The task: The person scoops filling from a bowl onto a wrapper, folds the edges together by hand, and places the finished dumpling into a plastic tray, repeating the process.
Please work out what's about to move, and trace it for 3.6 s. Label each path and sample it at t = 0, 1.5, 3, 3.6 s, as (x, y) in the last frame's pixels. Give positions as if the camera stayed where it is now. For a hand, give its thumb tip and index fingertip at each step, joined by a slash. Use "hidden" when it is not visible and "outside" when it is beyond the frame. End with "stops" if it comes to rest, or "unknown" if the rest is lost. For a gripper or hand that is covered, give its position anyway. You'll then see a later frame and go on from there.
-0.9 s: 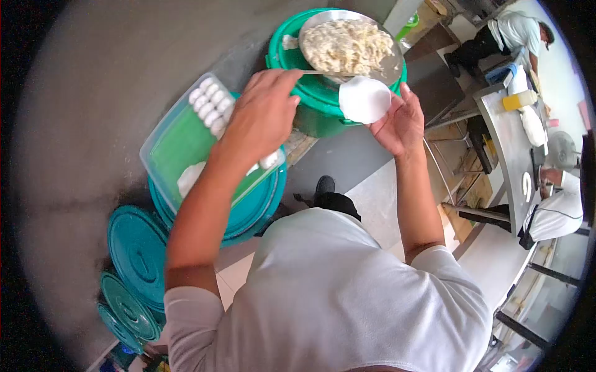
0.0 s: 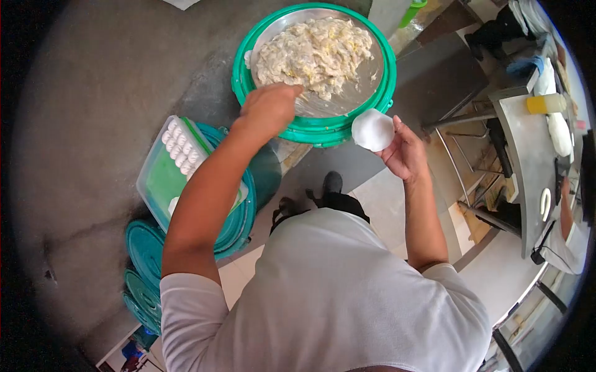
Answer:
round white dumpling wrapper: (372, 130) (374, 112) (365, 125) (366, 126)
thin metal filling spatula: (302, 96) (341, 109) (301, 107) (316, 102)
left hand: (281, 97)/(295, 85) (315, 124)/(324, 115) (277, 111)/(290, 102) (293, 108)/(300, 101)
right hand: (399, 114)/(377, 114) (396, 95)/(378, 93) (385, 106)/(367, 108) (386, 107)/(369, 109)

